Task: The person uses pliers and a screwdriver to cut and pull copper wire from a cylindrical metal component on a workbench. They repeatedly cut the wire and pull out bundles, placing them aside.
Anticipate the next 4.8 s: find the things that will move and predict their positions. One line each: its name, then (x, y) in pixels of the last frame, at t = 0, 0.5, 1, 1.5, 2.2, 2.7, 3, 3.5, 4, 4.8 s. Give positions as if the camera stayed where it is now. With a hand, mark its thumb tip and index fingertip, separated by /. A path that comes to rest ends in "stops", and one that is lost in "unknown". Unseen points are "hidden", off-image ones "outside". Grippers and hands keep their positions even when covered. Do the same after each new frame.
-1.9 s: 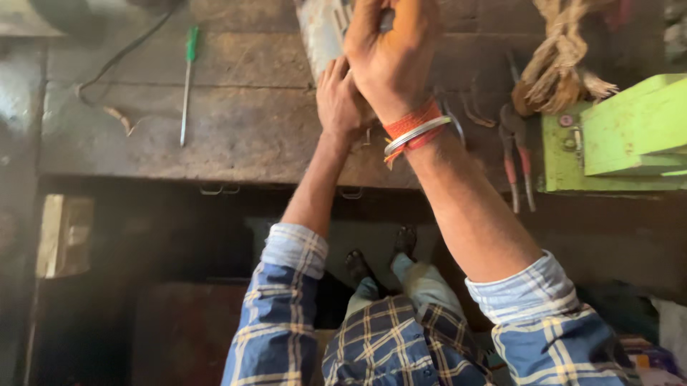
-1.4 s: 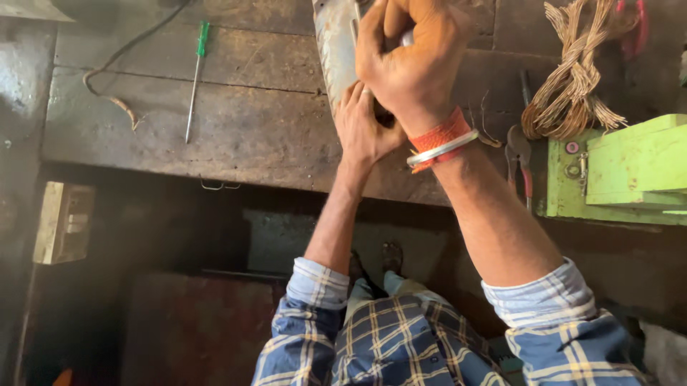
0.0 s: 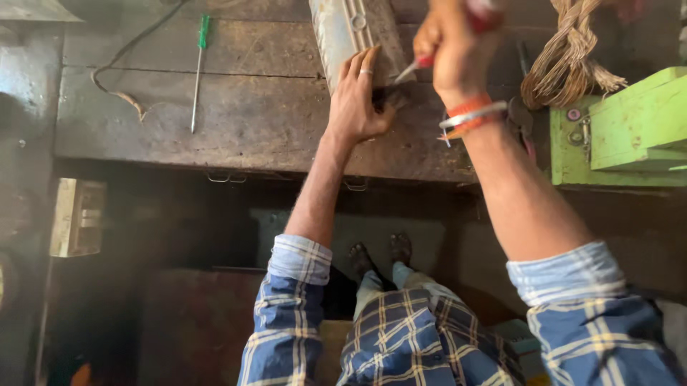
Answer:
red-handled screwdriver: (427, 59) (496, 112) (507, 117) (492, 134) (459, 42) (399, 59) (408, 58) (423, 56) (433, 78) (430, 108)
cylindrical metal motor housing: (354, 27) (359, 29) (357, 36) (356, 32) (348, 36) (343, 38) (347, 41) (356, 32) (356, 36) (364, 43)
left hand: (387, 103)/(371, 44) (398, 100)/(374, 45) (392, 106)/(363, 37) (389, 109)/(367, 46) (385, 105)/(353, 52) (385, 114)/(355, 55) (388, 118)/(357, 53) (378, 112)/(369, 43) (394, 61)/(375, 58) (418, 81)/(411, 64)
right hand: outside/(443, 30) (554, 108)/(539, 102) (558, 125)/(539, 118) (526, 167)/(511, 155) (458, 16)/(458, 23) outside/(378, 8) unknown

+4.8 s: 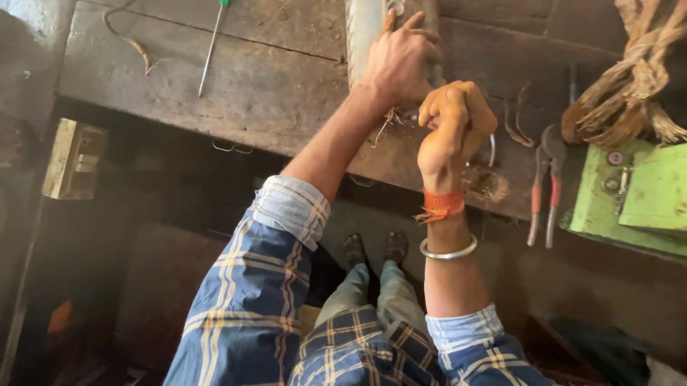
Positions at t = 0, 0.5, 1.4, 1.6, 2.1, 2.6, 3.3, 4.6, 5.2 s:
red-handled screwdriver: (433, 122) (414, 133) (560, 182) (575, 145) (510, 86) (505, 92) stops
small metal cutting pliers: (492, 146) (492, 146) (492, 146) (492, 146) (492, 146) (477, 108) (427, 128) (404, 121) (410, 122)
U-shaped copper wire bundle: (395, 116) (395, 116) (395, 106) (393, 111) (389, 101) (397, 98) (397, 106) (393, 105) (395, 113)
left hand: (439, 85)/(435, 64) (445, 103)/(436, 62) (376, 119)/(370, 116) (401, 118)/(389, 114) (391, 118)/(384, 114) (385, 107)/(377, 100) (324, 137)/(313, 114) (410, 125)/(407, 112) (410, 128)/(406, 114)
right hand: (455, 92)/(439, 118) (423, 142)/(413, 152) outside/(649, 241) (656, 162)/(633, 186) (506, 125)/(510, 121) (471, 146)/(483, 125) (458, 146)/(434, 136) (439, 134)/(423, 132) (432, 128)/(431, 120)

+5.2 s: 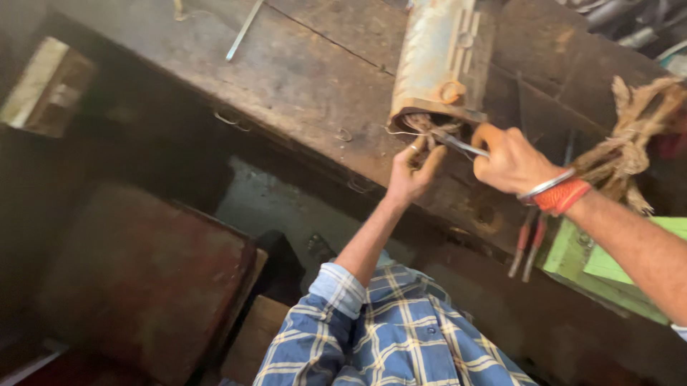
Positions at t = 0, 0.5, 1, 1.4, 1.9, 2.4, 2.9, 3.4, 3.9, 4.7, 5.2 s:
small metal cutting pliers: (458, 144) (454, 147) (485, 181) (452, 142) (460, 149) (493, 183) (478, 159) stops
U-shaped copper wire bundle: (429, 129) (432, 125) (425, 126) (420, 117) (417, 118) (419, 126) (415, 115) (413, 114) (413, 123) (402, 112) (415, 111)
left hand: (440, 147)/(438, 133) (439, 146)/(439, 135) (424, 132)/(406, 120) (420, 126)/(415, 119) (413, 122)/(414, 121) (403, 140)/(401, 115) (414, 124)/(410, 117) (408, 129)/(402, 116) (385, 114)/(401, 114) (384, 114)/(385, 115) (371, 138)/(382, 141)
right hand: (473, 154)/(468, 146) (443, 161)/(454, 159) (478, 201)/(475, 197) (473, 171)/(454, 158) (473, 177)/(454, 166) (489, 198)/(491, 185) (433, 158)/(440, 139) (416, 144)/(417, 135) (432, 145)/(435, 141) (401, 154)/(410, 127) (399, 139)/(403, 110)

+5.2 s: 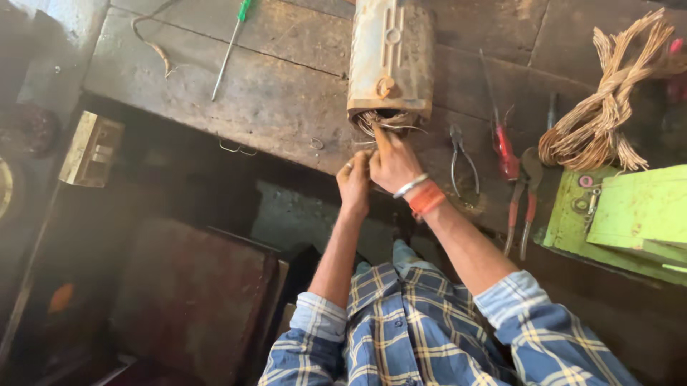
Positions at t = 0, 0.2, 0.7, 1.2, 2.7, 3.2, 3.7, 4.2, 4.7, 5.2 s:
cylindrical metal motor housing: (392, 51) (392, 51) (400, 56) (398, 66) hidden (394, 57) (389, 60) (392, 63) (391, 66) (389, 68)
U-shaped copper wire bundle: (384, 122) (387, 119) (390, 118) (394, 118) (387, 108) (397, 120) (379, 130) (379, 131) (386, 135) (391, 130)
left hand: (358, 154)/(370, 155) (341, 137)/(344, 137) (441, 106)/(432, 64) (440, 86)/(422, 68) unknown
right hand: (377, 151)/(375, 123) (369, 139)/(377, 133) (350, 125)/(361, 117) (362, 118)/(370, 114) (354, 109)/(362, 109) (378, 127)/(382, 126) (412, 113)/(410, 125) (408, 110)/(409, 117) (412, 113)/(404, 119) (413, 124)/(405, 123)

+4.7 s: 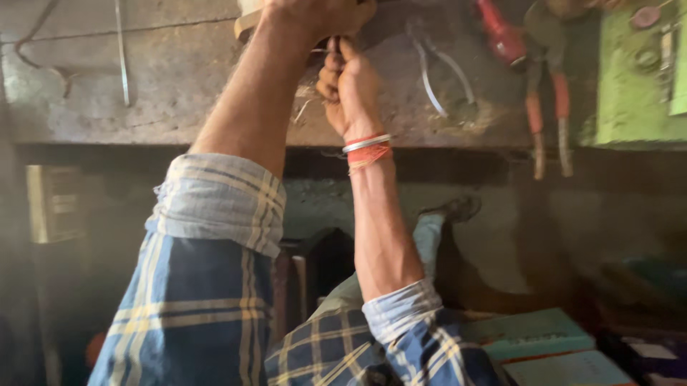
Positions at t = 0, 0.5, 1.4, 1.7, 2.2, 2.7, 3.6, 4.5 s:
U-shaped copper wire bundle: (322, 86) (316, 78) (342, 74) (329, 82) (330, 82) (321, 84) (348, 107) (349, 131)
right hand: (343, 42)/(335, 55) (341, 56)/(329, 59) (294, 84)/(299, 69) (281, 74)/(292, 74) (262, 76)/(262, 60) (268, 77)/(276, 73) (380, 41)/(371, 53) (356, 67)/(364, 78)

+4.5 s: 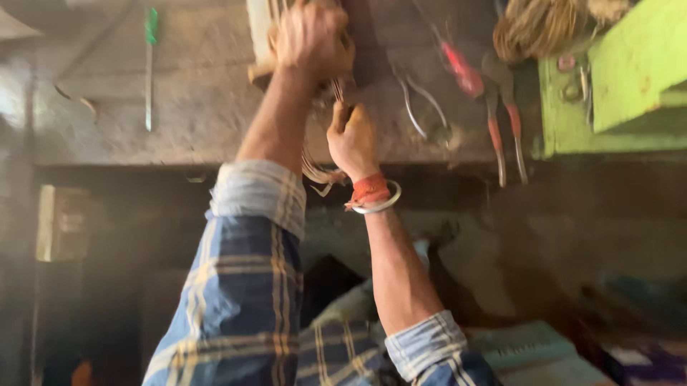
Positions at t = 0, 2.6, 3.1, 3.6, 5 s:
cylindrical metal motor housing: (298, 30) (317, 53) (306, 43) (291, 30) (291, 30)
U-shaped copper wire bundle: (327, 145) (327, 172) (322, 244) (291, 241) (349, 192)
left hand: (341, 28)/(335, 29) (356, 66)/(330, 45) unknown
right hand: (334, 88)/(341, 99) (330, 123)/(343, 124) (345, 205)/(340, 220) (315, 228)/(312, 248) (475, 189)/(415, 200)

